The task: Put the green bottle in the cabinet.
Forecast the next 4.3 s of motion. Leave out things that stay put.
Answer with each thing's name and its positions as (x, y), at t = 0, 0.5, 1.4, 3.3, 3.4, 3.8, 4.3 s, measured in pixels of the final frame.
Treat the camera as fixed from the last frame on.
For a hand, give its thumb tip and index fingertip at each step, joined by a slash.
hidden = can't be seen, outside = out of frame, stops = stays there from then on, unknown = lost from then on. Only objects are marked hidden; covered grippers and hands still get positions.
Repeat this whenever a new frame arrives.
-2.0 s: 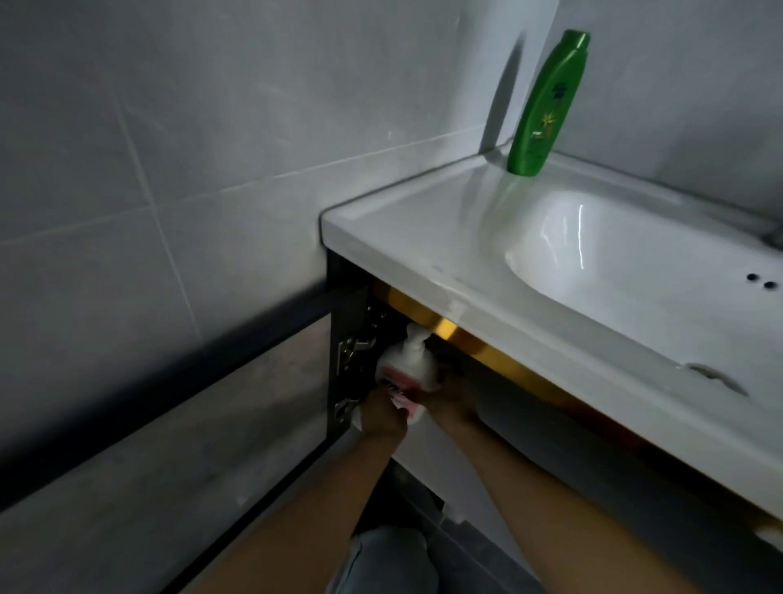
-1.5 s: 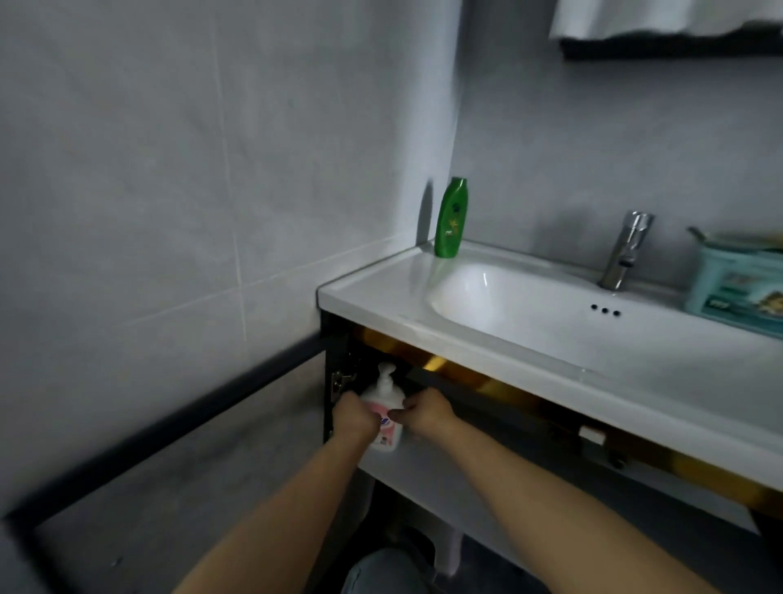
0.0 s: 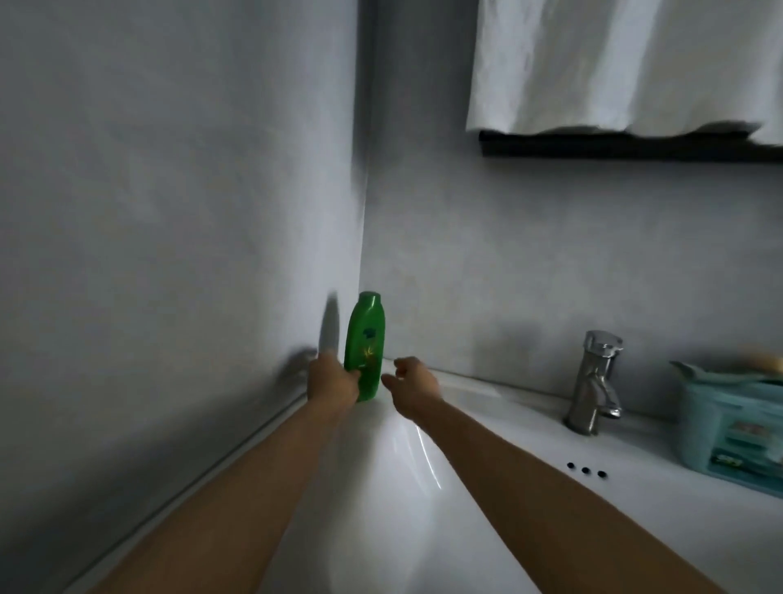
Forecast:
green shampoo bottle: (365, 345) (360, 343) (198, 558) outside stops
left hand: (359, 372)/(341, 362) (338, 361)/(348, 369) outside outside outside outside outside
right hand: (383, 372)/(395, 359) (375, 354)/(376, 341) outside/(272, 541) outside outside outside outside

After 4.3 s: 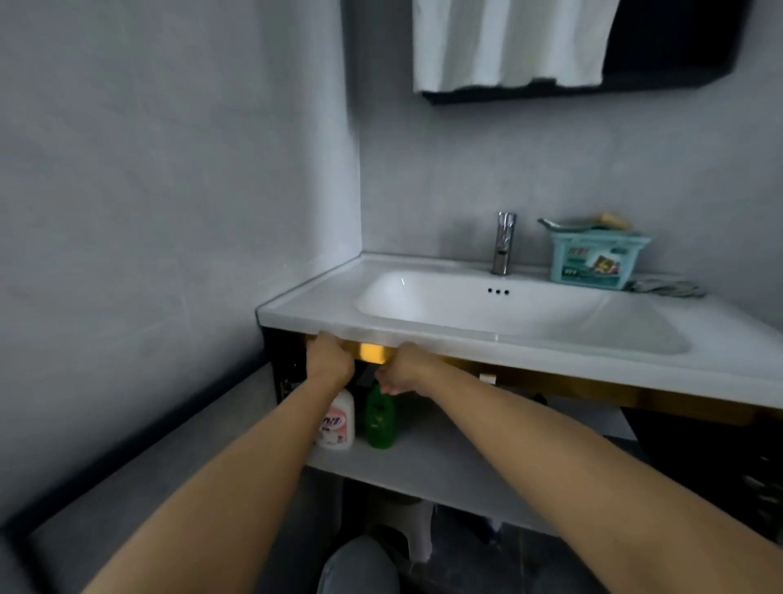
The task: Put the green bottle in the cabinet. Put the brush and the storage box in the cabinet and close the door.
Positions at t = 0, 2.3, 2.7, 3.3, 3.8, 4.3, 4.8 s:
green scrub brush with yellow bristles: (587, 224) (578, 220) (585, 204) (482, 263) (388, 407) (457, 472) (488, 461)
left hand: (340, 352)/(337, 347) (561, 221)/(563, 218) (559, 215)/(564, 204) (482, 258)/(470, 259) (390, 401)/(381, 397) (457, 470)/(457, 467) (489, 473)/(494, 481)
right hand: (381, 379)/(381, 380) (575, 215)/(583, 212) (579, 208)/(580, 206) (495, 277)/(488, 277) (425, 429)/(413, 416) (479, 510)/(478, 514) (479, 491)/(489, 495)

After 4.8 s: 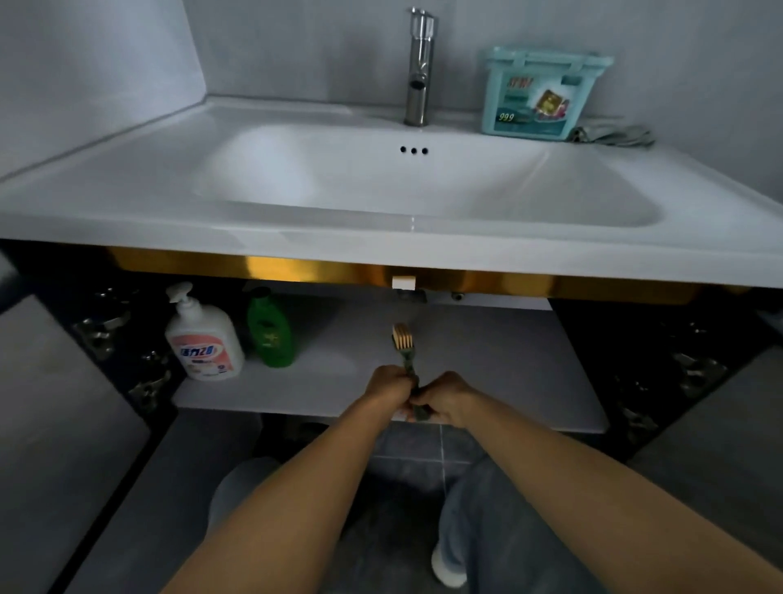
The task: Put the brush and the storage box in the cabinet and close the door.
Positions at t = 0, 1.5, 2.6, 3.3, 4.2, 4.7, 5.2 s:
green scrub brush with yellow bristles: (409, 367) (394, 355) stops
teal plastic storage box: (541, 94) (541, 94) (541, 94) (541, 94) (537, 60) (513, 59) (498, 267)
left hand: (410, 381)/(416, 387) (391, 345)/(389, 341) (481, 137)/(463, 149) (496, 50)/(474, 79) (500, 14)/(487, 43) outside/(418, 25) (409, 176)/(383, 201)
right hand: (400, 404)/(411, 402) (387, 352)/(407, 341) (557, 165)/(567, 164) (610, 64)/(613, 74) (612, 14)/(589, 48) outside/(604, 22) (673, 153)/(610, 194)

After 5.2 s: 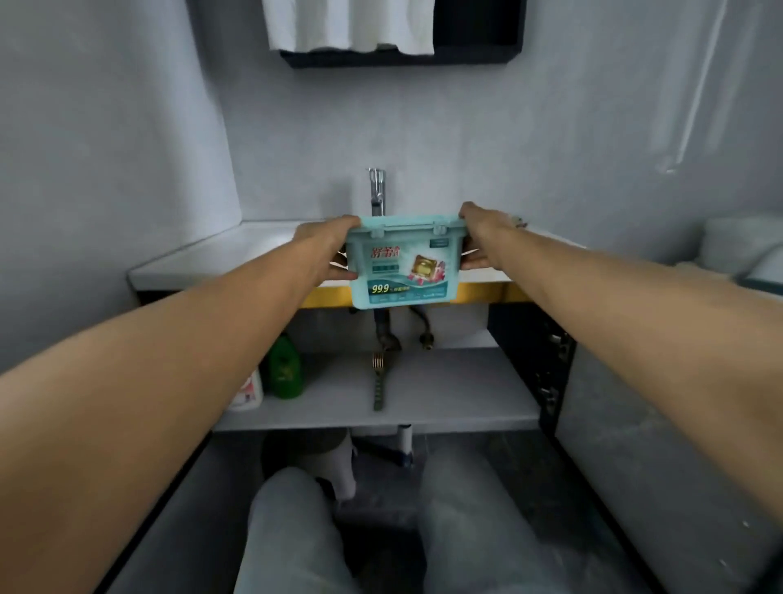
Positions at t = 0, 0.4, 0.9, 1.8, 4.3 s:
teal plastic storage box: (406, 262) (410, 334) (424, 359) (433, 352) (402, 205)
gray cabinet door with black edge: (99, 392) (99, 392) (99, 392) hidden (214, 378)
left hand: (362, 225)/(354, 237) (369, 296)/(361, 310) (393, 344)/(393, 351) (407, 363)/(404, 364) (346, 286)/(346, 272)
right hand: (458, 211)/(450, 231) (459, 276)/(456, 296) (459, 333)/(459, 345) (467, 354)/(462, 364) (486, 290)/(478, 302)

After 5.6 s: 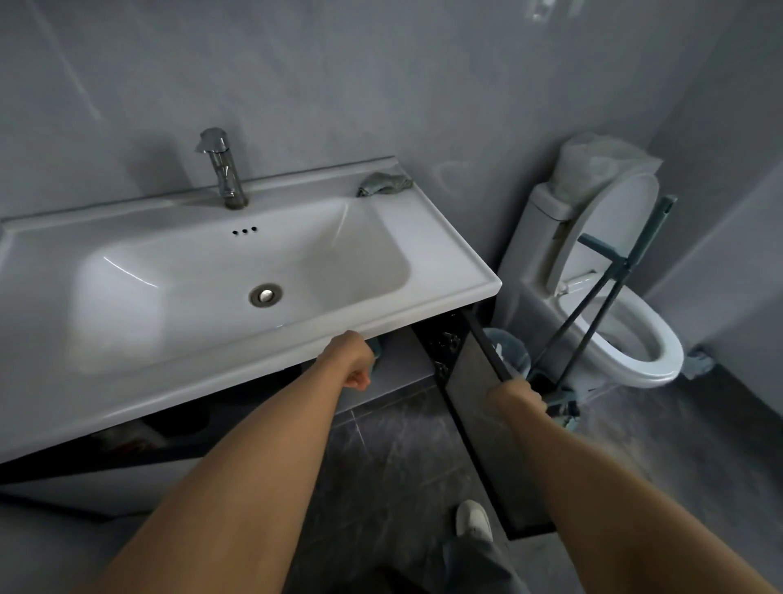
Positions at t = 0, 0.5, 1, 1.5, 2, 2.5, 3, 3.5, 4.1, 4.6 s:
gray cabinet door with black edge: (122, 487) (122, 487) (122, 487) (142, 471) (146, 462) (143, 458) (129, 458) (121, 456) (104, 450) (64, 446)
gray cabinet door with black edge: hidden (410, 408) (411, 409) (409, 394) (399, 384) (397, 378) (395, 374) (393, 370) (392, 366) (389, 374)
left hand: (362, 363)/(362, 371) (315, 364)/(316, 387) (223, 424)/(221, 440) (243, 430)/(242, 439) (240, 422)/(241, 426) (241, 411)/(243, 414) (240, 409)/(241, 409) (237, 407)/(237, 407) (236, 405)/(237, 407) (240, 416)/(244, 418)

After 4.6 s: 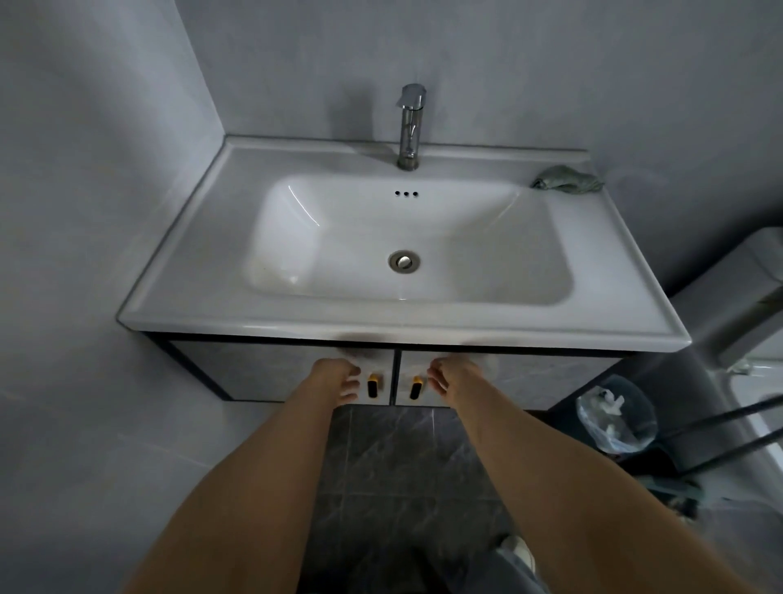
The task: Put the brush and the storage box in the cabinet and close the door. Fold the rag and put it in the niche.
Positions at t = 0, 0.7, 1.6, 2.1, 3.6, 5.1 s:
gray-green rag: (568, 180) (568, 180) (568, 180) (567, 177) (578, 182) (571, 210)
left hand: (357, 370)/(357, 371) (459, 324)/(462, 349) (549, 198)/(550, 202) (542, 164)/(539, 171) (579, 151)/(564, 165) (565, 193)/(546, 198)
right hand: (435, 367)/(435, 361) (492, 337)/(486, 358) (634, 218)/(639, 216) (606, 173)/(599, 177) (592, 169)/(591, 164) (587, 193)/(597, 203)

